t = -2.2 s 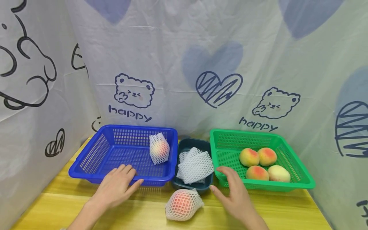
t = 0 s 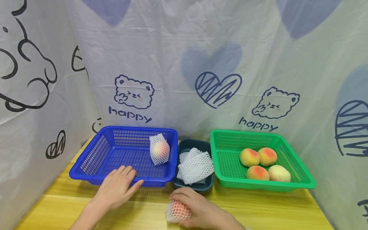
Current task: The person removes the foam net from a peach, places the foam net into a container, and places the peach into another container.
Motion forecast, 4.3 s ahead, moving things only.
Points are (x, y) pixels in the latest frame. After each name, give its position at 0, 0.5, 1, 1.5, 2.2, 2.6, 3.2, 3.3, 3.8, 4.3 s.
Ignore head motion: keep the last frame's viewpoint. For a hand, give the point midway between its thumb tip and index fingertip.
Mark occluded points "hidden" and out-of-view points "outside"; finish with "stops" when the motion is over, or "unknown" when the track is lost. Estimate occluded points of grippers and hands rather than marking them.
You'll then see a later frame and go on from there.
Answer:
red-pink peach: (182, 210) (182, 207) (187, 191) (197, 167) (194, 162) (193, 163) (187, 153) (187, 153) (188, 153) (190, 157)
white foam net: (179, 210) (178, 208) (183, 191) (192, 167) (190, 160) (189, 161) (187, 153) (186, 152) (186, 153) (189, 156)
left hand: (140, 177) (141, 177) (141, 177) (154, 162) (190, 153) (190, 155) (184, 148) (183, 147) (183, 147) (186, 150)
right hand: (175, 206) (175, 204) (180, 186) (189, 163) (187, 159) (186, 160) (208, 147) (208, 149) (200, 154) (200, 154)

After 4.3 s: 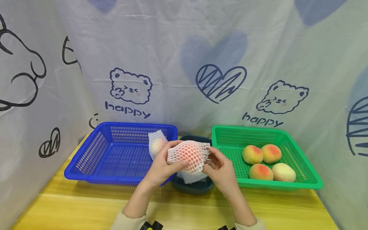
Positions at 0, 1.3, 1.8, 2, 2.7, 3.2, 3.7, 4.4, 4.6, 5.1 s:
red-pink peach: (190, 157) (196, 160) (197, 159) (197, 159) (198, 158) (200, 157) (204, 156) (218, 151) (224, 150) (231, 152)
left hand: (186, 149) (190, 153) (189, 153) (188, 153) (185, 151) (181, 150) (177, 148) stops
right hand: (201, 154) (202, 156) (204, 154) (204, 154) (203, 153) (202, 152) (205, 150) (218, 145) (223, 143) (227, 145)

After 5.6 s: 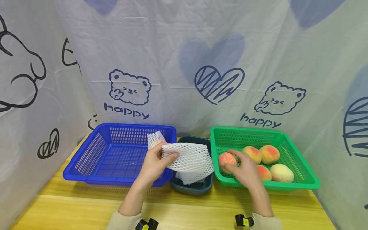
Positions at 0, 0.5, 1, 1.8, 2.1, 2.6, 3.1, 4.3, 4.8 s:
red-pink peach: (228, 162) (227, 167) (228, 169) stops
white foam net: (187, 157) (187, 156) (204, 162) (200, 171) (200, 171) (200, 173) (196, 175) (193, 176) (193, 176)
left hand: (177, 150) (177, 149) (193, 159) (192, 171) (192, 172) (199, 176) (197, 180) (171, 149) (164, 135)
right hand: (222, 154) (221, 160) (221, 163) (222, 163) (222, 163) (222, 162) (221, 161) (236, 174) (236, 178)

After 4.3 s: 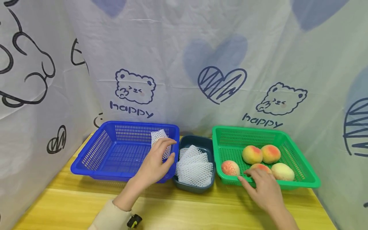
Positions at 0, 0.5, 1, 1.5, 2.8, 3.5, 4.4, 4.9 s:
pale peach in foam net: (161, 144) (161, 144) (161, 144) (160, 145) (157, 134) (156, 126) (162, 145) (170, 168)
left hand: (175, 147) (167, 133) (167, 131) (166, 139) (163, 127) (160, 118) (162, 135) (170, 157)

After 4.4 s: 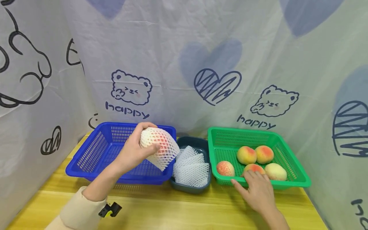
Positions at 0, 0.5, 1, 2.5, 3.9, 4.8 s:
pale peach in foam net: (159, 146) (167, 169) (175, 185) (180, 211) stops
left hand: (158, 136) (166, 158) (174, 176) (181, 195) (142, 166) (138, 175)

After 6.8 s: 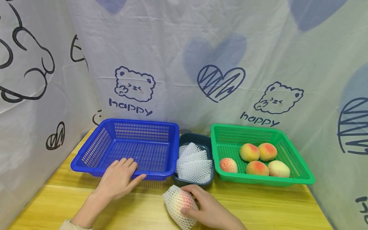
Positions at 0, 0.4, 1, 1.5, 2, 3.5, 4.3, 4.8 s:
pale peach in foam net: (181, 206) (174, 205) (174, 205) (177, 199) (190, 174) (193, 164) (189, 166) (190, 165)
left hand: (141, 171) (142, 171) (142, 171) (142, 171) (143, 168) (183, 148) (187, 154) (186, 153)
right hand: (179, 194) (172, 197) (173, 196) (176, 190) (187, 170) (190, 161) (186, 165) (189, 159)

